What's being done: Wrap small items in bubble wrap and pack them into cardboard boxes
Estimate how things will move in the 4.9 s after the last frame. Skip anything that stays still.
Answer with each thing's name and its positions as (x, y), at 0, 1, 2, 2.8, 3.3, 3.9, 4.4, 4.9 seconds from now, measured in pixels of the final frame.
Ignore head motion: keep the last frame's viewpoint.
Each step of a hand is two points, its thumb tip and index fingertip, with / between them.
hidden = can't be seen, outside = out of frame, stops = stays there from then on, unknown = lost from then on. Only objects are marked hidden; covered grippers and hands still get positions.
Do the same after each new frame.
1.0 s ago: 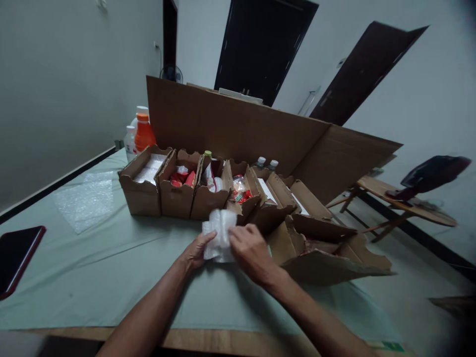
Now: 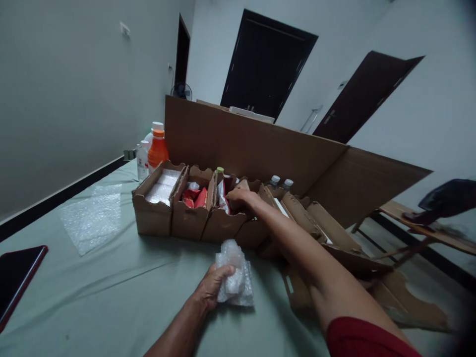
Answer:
bundle of bubble wrap pieces: (235, 276) (235, 280) (236, 271) (239, 272) (234, 271) (241, 272) (244, 269) (239, 266)
small bubble wrap roll: (231, 222) (229, 263) hidden hidden hidden hidden hidden hidden
small bubble wrap roll: (193, 186) (193, 186) hidden (256, 265) hidden hidden hidden hidden
left hand: (234, 270)/(235, 264) (244, 279)/(242, 262) (234, 261)/(239, 253) (228, 263)/(232, 260) (232, 271)/(232, 264) (241, 276)/(237, 255) (248, 281)/(235, 251) (237, 272)/(232, 254)

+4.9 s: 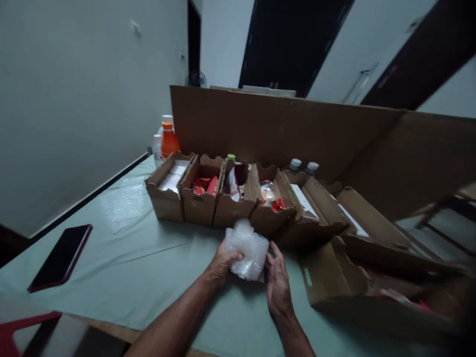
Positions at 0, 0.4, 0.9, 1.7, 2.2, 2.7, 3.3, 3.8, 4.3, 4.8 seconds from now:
bundle of bubble wrap pieces: (247, 251) (246, 250) (247, 248) (246, 249) (247, 263) (103, 253) (78, 253) (106, 224) (127, 203) (135, 205)
bubble wrap sheet: (173, 176) (173, 176) (171, 173) (209, 150) (333, 299) (228, 209) (114, 204) (121, 200) hidden hidden
left hand: (243, 256)/(242, 239) (241, 255)/(241, 236) (242, 254)/(242, 234) (239, 254)/(241, 234) (244, 269)/(248, 251) (103, 264)/(104, 252) (74, 265)/(73, 261) unknown
right hand: (276, 255)/(269, 241) (279, 251)/(281, 244) (170, 177)/(167, 177) (206, 149)/(209, 152) (358, 349)/(359, 334) (209, 230)/(214, 219) (124, 212)/(118, 205) (153, 254)/(147, 248) (158, 251)/(151, 252) (159, 250)/(152, 252)

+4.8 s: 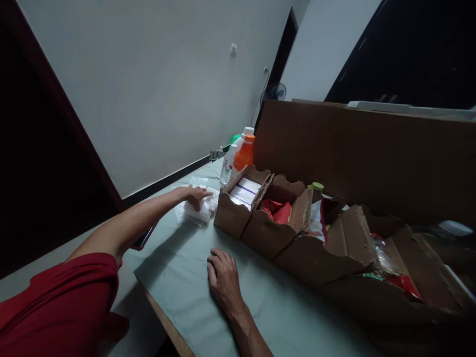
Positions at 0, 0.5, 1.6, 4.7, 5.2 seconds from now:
left hand: (196, 210)/(215, 194) (199, 210)/(214, 200) (189, 259)/(199, 241) unknown

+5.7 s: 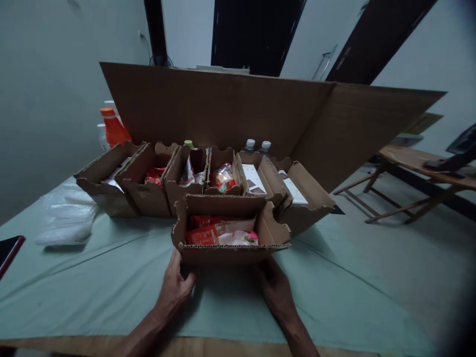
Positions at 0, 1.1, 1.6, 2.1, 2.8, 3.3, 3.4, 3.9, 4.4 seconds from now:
cardboard box with red and pink packets: (227, 233) (238, 224) stops
long bubble wrap strip: hidden (48, 236) (48, 236) (129, 286) (168, 306) (182, 317) (182, 316) (181, 320) (181, 306)
left hand: (194, 268)/(193, 252) (193, 272)/(190, 237) (56, 247)/(63, 230) (123, 273)/(134, 270) (140, 296)/(140, 270) (140, 307)/(137, 271) (148, 307)/(143, 271) (117, 281)/(119, 249) (135, 286)/(135, 259)

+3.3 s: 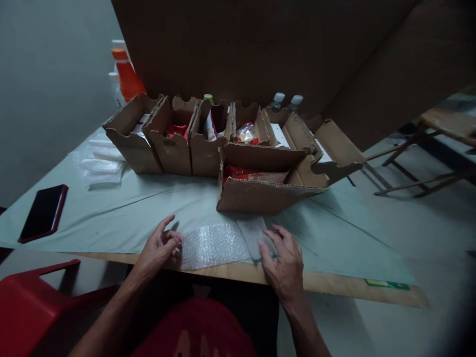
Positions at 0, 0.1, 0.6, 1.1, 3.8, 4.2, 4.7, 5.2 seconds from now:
long bubble wrap strip: (219, 244) (219, 243) (221, 244) (219, 236) hidden (193, 206) (189, 211) (189, 224)
left hand: (183, 237)/(172, 216) (188, 238)/(177, 216) (162, 219)/(157, 197) (176, 224)/(172, 205) unknown
right hand: (261, 240)/(260, 231) (246, 244)/(251, 232) (280, 250)/(279, 249) (266, 238)/(267, 227) unknown

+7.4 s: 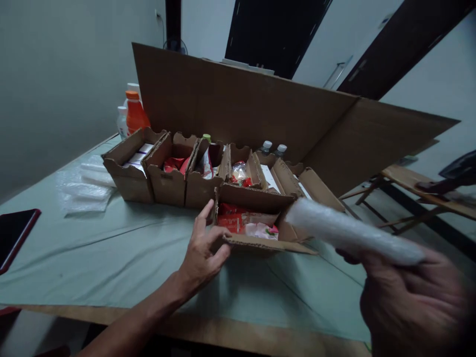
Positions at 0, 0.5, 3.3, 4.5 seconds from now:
cardboard box with red and pink packets: (257, 220) (258, 228) (359, 302) hidden
long bubble wrap strip: (350, 233) (239, 221) (363, 321) hidden
left hand: (224, 242)/(230, 232) (221, 251)/(229, 242) outside (263, 296)/(274, 289)
right hand: (350, 245)/(364, 237) (245, 216)/(244, 215) (423, 338)/(382, 303) unknown

